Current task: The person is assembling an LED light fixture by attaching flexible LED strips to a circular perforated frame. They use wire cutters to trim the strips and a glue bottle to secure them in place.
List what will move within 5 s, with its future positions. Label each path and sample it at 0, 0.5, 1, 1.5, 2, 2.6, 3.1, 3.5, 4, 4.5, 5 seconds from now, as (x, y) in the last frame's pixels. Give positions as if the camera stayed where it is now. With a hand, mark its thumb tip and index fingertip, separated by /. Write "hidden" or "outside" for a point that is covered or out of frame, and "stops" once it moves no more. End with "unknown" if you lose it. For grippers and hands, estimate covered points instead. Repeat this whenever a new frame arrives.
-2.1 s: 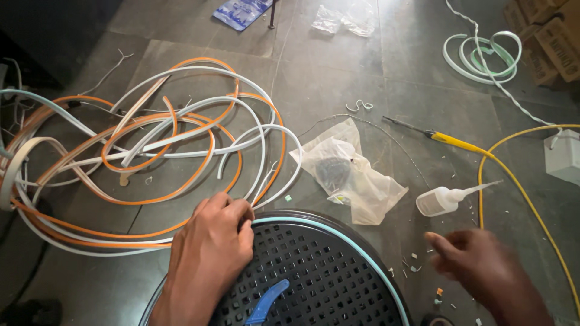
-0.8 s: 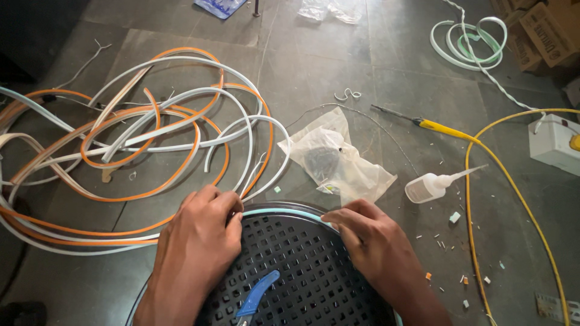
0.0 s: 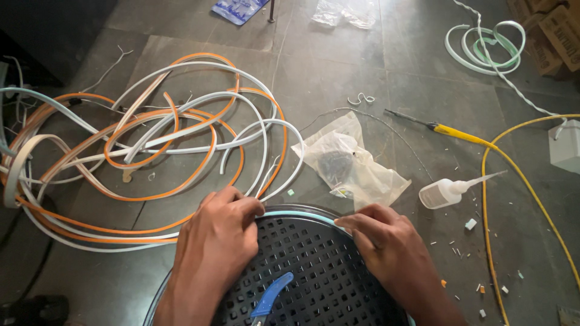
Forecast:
round black perforated grille with light blue LED strip: (290, 281) (293, 277) (292, 275) (279, 233) (287, 243) (283, 237) (275, 242) (287, 262) (285, 282) (300, 287) (295, 298)
blue-handled wire cutters: (267, 303) (267, 303) (267, 303) (267, 303) (267, 303) (267, 303) (267, 303) (267, 303) (267, 303) (267, 303) outside
left hand: (250, 221)/(261, 208) (262, 227)/(278, 210) (261, 228)/(278, 211) (210, 177)/(212, 161) (207, 194)/(209, 183) (209, 201)/(208, 189) (199, 274)/(179, 253) (205, 281)/(152, 258) (202, 281)/(148, 296) (230, 279)/(169, 279) (230, 268)/(190, 275)
right hand: (353, 234)/(339, 222) (338, 232)/(316, 210) (337, 232)/(316, 211) (344, 217)/(334, 200) (361, 245)/(344, 215) (356, 223)/(347, 202) (345, 225)/(345, 203) (379, 239)/(371, 223) (395, 259)/(403, 263) outside/(281, 282) outside/(293, 298)

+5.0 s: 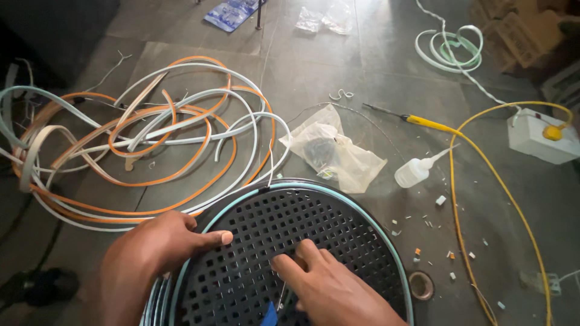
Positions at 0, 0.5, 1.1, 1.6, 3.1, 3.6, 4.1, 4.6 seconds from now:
round black perforated grille with light blue LED strip: (285, 267) (291, 263) (273, 272) (304, 276) outside hidden hidden hidden
blue-handled wire cutters: (276, 303) (296, 311) (445, 307) outside hidden hidden hidden hidden
left hand: (228, 241)/(193, 251) (207, 204)/(223, 217) (136, 226)/(165, 230) (177, 242)/(206, 238) unknown
right hand: (296, 307)/(283, 265) (315, 295)/(311, 267) (465, 313)/(442, 280) outside outside unknown

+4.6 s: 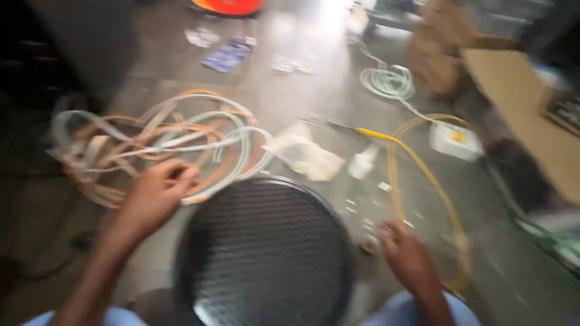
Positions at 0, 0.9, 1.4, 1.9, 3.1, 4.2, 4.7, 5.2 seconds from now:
orange and white LED strip: hidden hidden (190, 161) (244, 245) (419, 191) (298, 243) (291, 247) (324, 249)
tangled bunch of white, orange and blue LED strips: (163, 145) (204, 147) (187, 147) (203, 160) (206, 145) stops
left hand: (194, 174)/(194, 175) (224, 194)/(221, 189) (285, 171)/(288, 158) (338, 252)/(326, 243) (254, 190)/(238, 194) (202, 156)/(198, 158) (232, 167)/(234, 159) (256, 177)/(260, 167)
right hand: (384, 233)/(386, 227) (423, 271)/(426, 250) (404, 240)/(401, 235) (330, 168)/(324, 177) (429, 198)/(401, 179) (286, 308)/(275, 270) (305, 294)/(324, 289) (310, 283)/(322, 270)

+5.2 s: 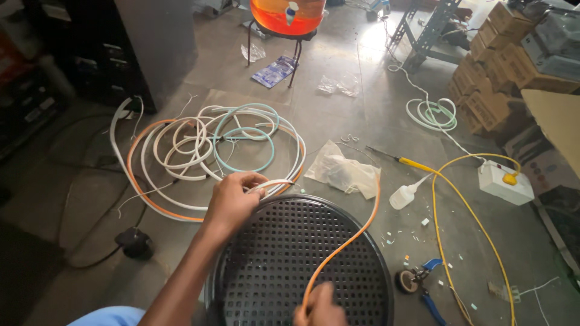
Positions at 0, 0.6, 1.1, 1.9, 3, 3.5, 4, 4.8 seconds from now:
white glue bottle with long nozzle: (403, 196) (403, 196) (403, 196) (403, 196) (403, 196) (407, 196) (392, 177) (359, 187)
orange and white LED strip: (324, 263) (349, 271) (281, 177) (220, 217) (226, 209) (220, 215) (222, 217) (214, 218)
left hand: (261, 190)/(265, 180) (258, 187)/(260, 180) (271, 174)/(272, 170) (286, 199)/(285, 197) (297, 194)/(300, 193) stops
right hand: (309, 296)/(322, 283) (347, 318)/(344, 301) outside/(357, 303) (329, 206)/(329, 195) (349, 197)/(351, 194) (402, 199)/(405, 196) (390, 185)/(388, 176) (361, 198)/(358, 181)

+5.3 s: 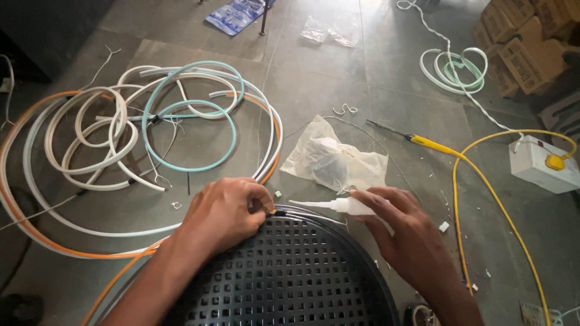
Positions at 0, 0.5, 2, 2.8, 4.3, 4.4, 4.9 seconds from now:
white glue bottle with long nozzle: (358, 206) (355, 207) (343, 213) (343, 210) (414, 197) stops
orange and white LED strip: (131, 264) (129, 265) (124, 267) (121, 270) (129, 260) stops
right hand: (360, 219)/(354, 190) (360, 220)/(355, 192) (352, 225)/(343, 199) (351, 224)/(335, 200) (411, 204)/(426, 193) (409, 207)/(428, 192) (405, 215)/(417, 217)

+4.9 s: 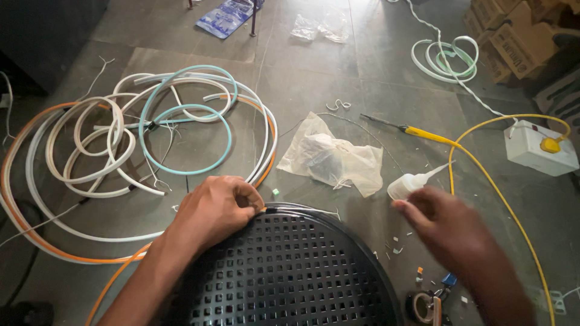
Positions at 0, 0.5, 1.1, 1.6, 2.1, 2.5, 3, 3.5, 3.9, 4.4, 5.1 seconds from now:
orange and white LED strip: (127, 263) (119, 269) (122, 272) (105, 295) outside outside outside outside outside outside outside
left hand: (252, 211)/(259, 205) (248, 211)/(258, 208) (246, 210)/(255, 206) (173, 177)/(168, 171) (143, 270)/(126, 254) (129, 276)/(118, 256) (104, 292)/(87, 267) (149, 258)/(120, 242) (144, 301)/(144, 314) (163, 302)/outside (158, 311)/outside
right hand: (394, 204)/(407, 205) (352, 211)/(360, 205) (352, 214)/(358, 207) (333, 241)/(334, 233) outside outside outside outside outside outside outside

